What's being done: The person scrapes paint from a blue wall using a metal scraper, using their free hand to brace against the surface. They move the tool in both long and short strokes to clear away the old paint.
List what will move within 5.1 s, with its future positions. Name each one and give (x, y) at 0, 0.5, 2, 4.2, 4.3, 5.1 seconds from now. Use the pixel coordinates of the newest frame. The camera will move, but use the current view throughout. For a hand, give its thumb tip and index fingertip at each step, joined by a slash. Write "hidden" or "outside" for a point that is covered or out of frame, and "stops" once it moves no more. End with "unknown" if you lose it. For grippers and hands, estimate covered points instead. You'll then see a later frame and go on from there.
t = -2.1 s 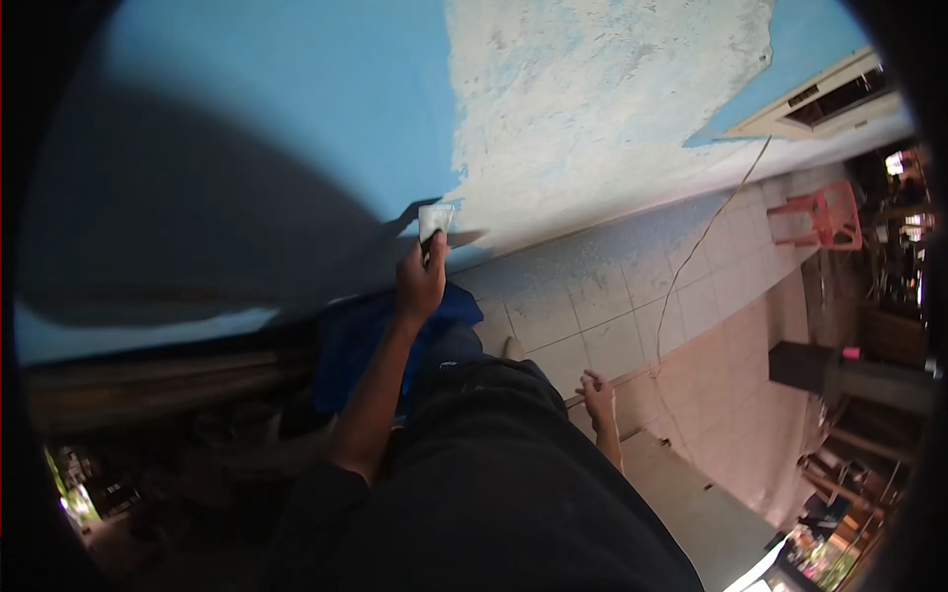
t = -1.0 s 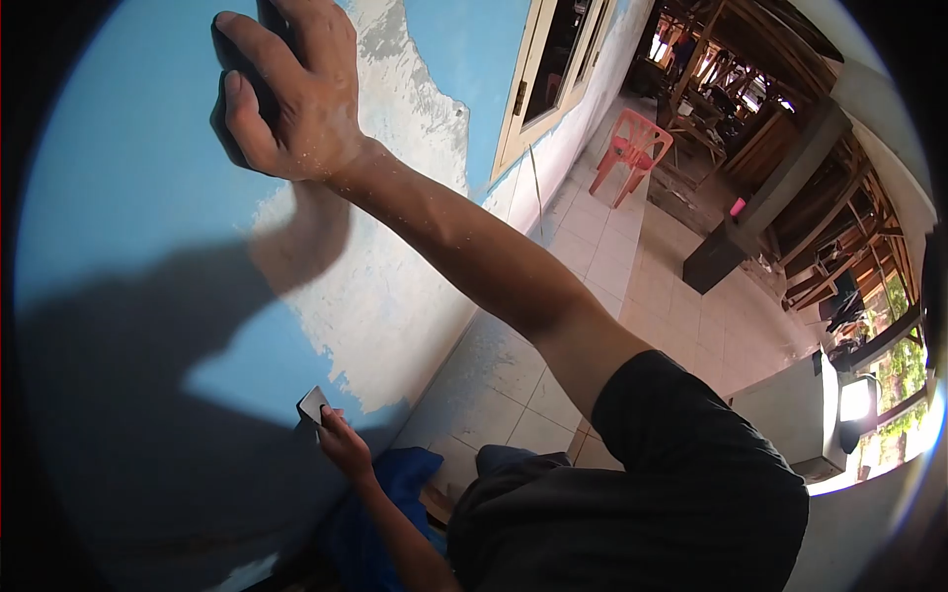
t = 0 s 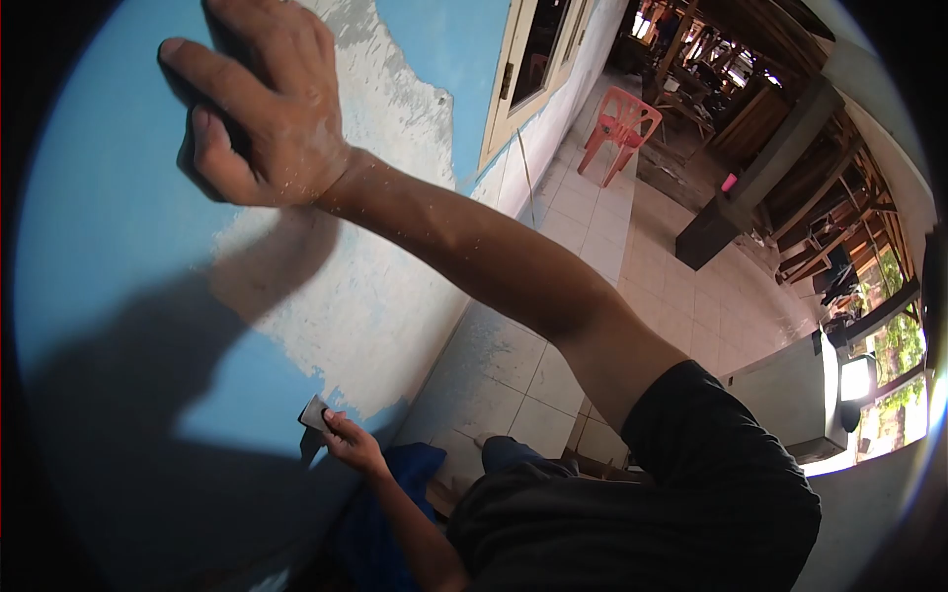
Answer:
metal paint scraper: (323, 419) hidden (338, 409) hidden hidden (324, 399)

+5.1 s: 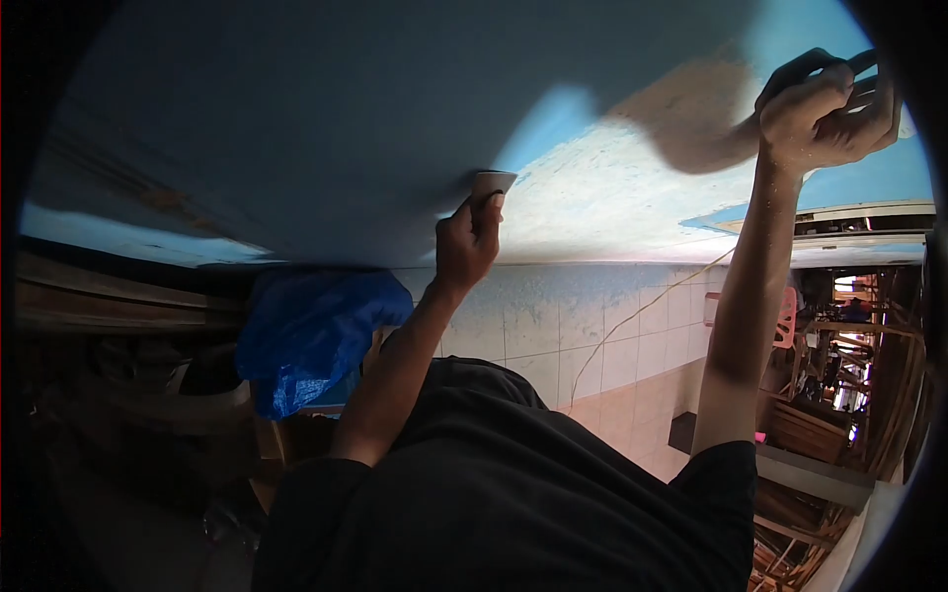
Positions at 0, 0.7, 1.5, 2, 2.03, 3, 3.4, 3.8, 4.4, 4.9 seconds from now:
metal paint scraper: (486, 200) (479, 205) (479, 214) (478, 212) (478, 213) (479, 215) (471, 215) (478, 211) (480, 213) (485, 205)
left hand: (496, 205)/(493, 215) (490, 214)/(483, 227) (491, 215)/(487, 237) (491, 216)/(486, 237) (491, 216)/(485, 236) (494, 215)/(489, 226) (486, 215)/(481, 226) (490, 213)/(485, 230) (495, 214)/(490, 231) (497, 211)/(493, 228)

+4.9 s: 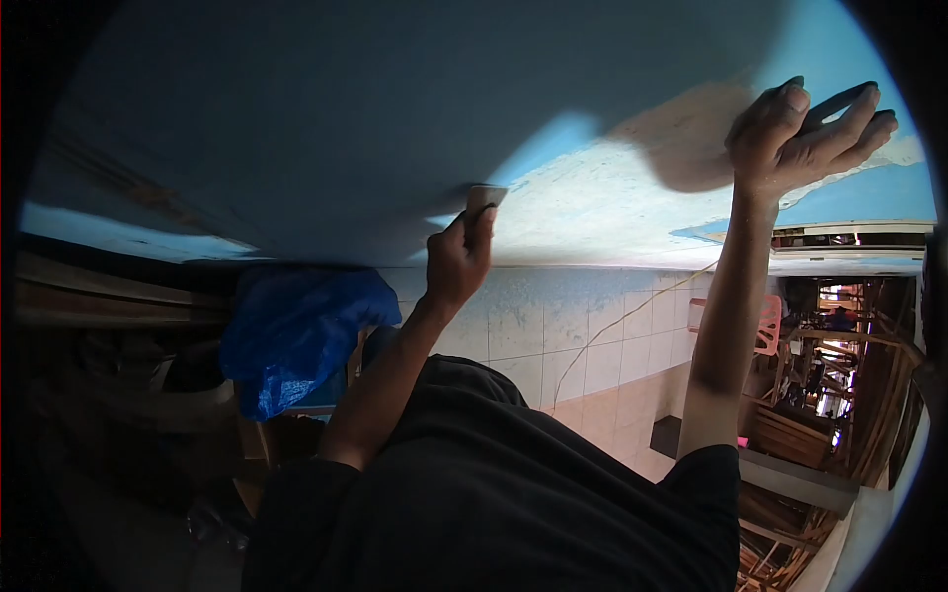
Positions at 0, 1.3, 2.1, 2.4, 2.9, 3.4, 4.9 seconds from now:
metal paint scraper: (480, 212) (486, 207) (502, 208) (506, 206) (518, 192) (524, 178) (537, 180)
left hand: (492, 218)/(487, 234) (498, 214)/(489, 226) (510, 216)/(501, 237) (516, 213)/(507, 235) (532, 199)/(519, 219) (552, 185)/(538, 188) (559, 182)/(542, 204)
right hand: (776, 83)/(844, 85) (795, 86)/(863, 85) (785, 84)/(858, 85) (788, 87)/(867, 89) (793, 88)/(868, 85) (800, 91)/(865, 82) (472, 417)/(473, 416)

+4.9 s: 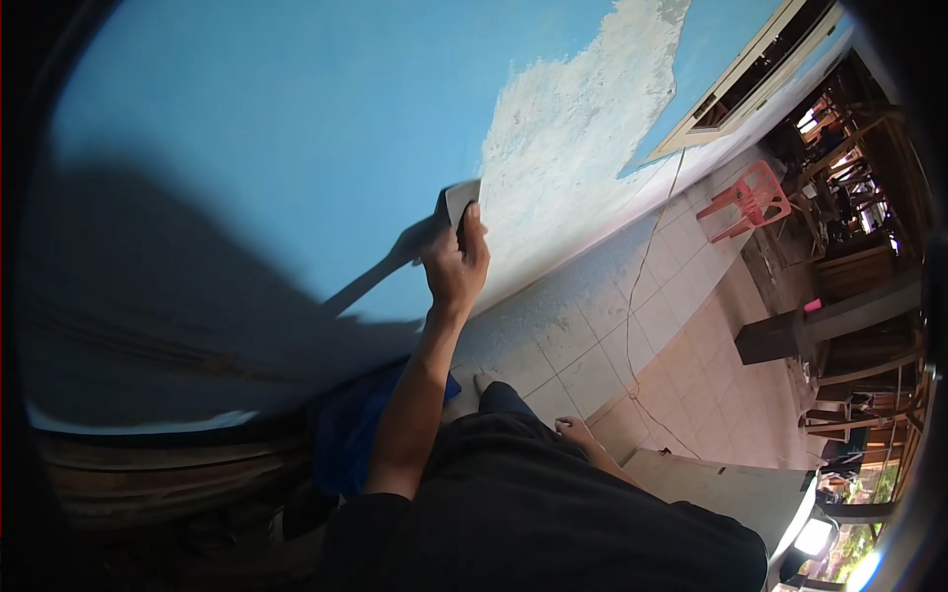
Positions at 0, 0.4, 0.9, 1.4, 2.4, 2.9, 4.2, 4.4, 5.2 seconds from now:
metal paint scraper: (464, 218) (463, 222) (458, 221) (472, 201) (472, 190) (479, 167) (485, 137) (485, 139) (492, 144)
left hand: (476, 210)/(479, 230) (478, 210)/(482, 233) (471, 212)/(474, 238) (484, 199)/(488, 226) (488, 184)/(495, 215) (496, 165)/(503, 199) (509, 128)/(513, 170) (512, 126)/(515, 169) (522, 124)/(522, 169)

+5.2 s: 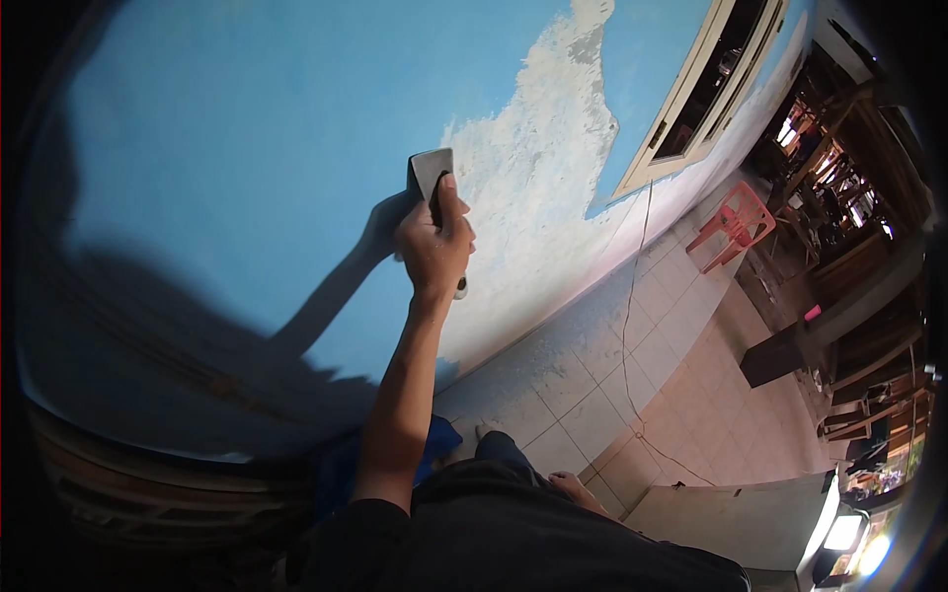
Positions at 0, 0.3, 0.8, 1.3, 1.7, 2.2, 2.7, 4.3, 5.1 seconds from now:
metal paint scraper: (438, 192) (441, 181) (449, 182) (470, 153) (472, 141) (462, 158) (447, 192) (442, 198) (485, 206)
left hand: (458, 173)/(466, 211) (460, 162)/(466, 203) (471, 161)/(472, 201) (490, 141)/(486, 182) (493, 132)/(489, 175) (480, 144)/(481, 186) (464, 172)/(469, 209) (453, 180)/(469, 204) (193, 420)/(148, 343)
right hand: (547, 477)/(547, 477) (548, 478)/(547, 478) (548, 475)/(548, 474) (549, 484)/(550, 485) (550, 477)/(550, 477) (558, 432)/(557, 427) (539, 433)/(540, 427) (535, 439)/(535, 433) (483, 256)/(494, 212)

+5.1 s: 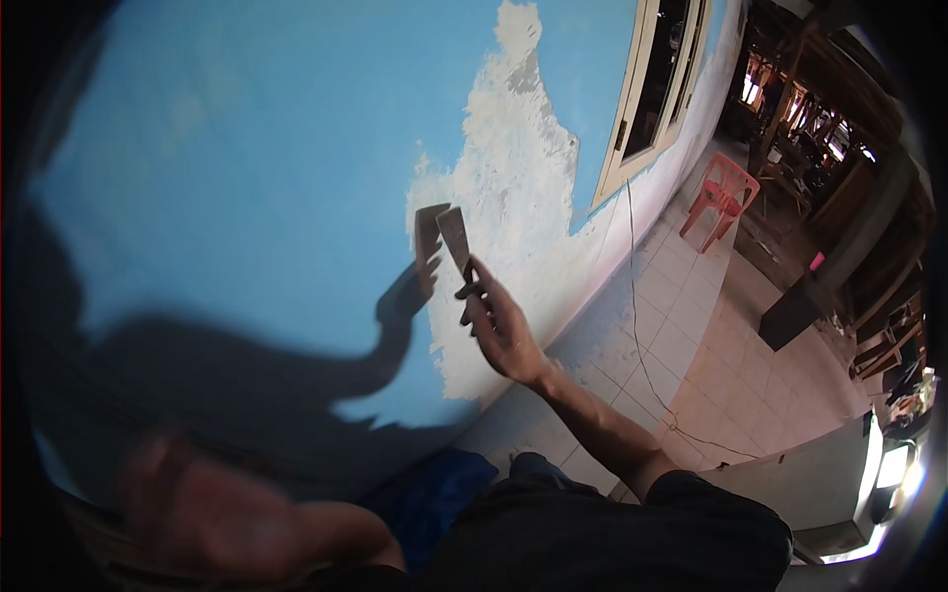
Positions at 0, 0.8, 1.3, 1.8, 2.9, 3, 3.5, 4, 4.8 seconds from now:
metal paint scraper: (462, 258) (461, 245) (459, 237) (461, 232) (457, 383) (469, 384) (440, 232) (445, 241) (447, 215)

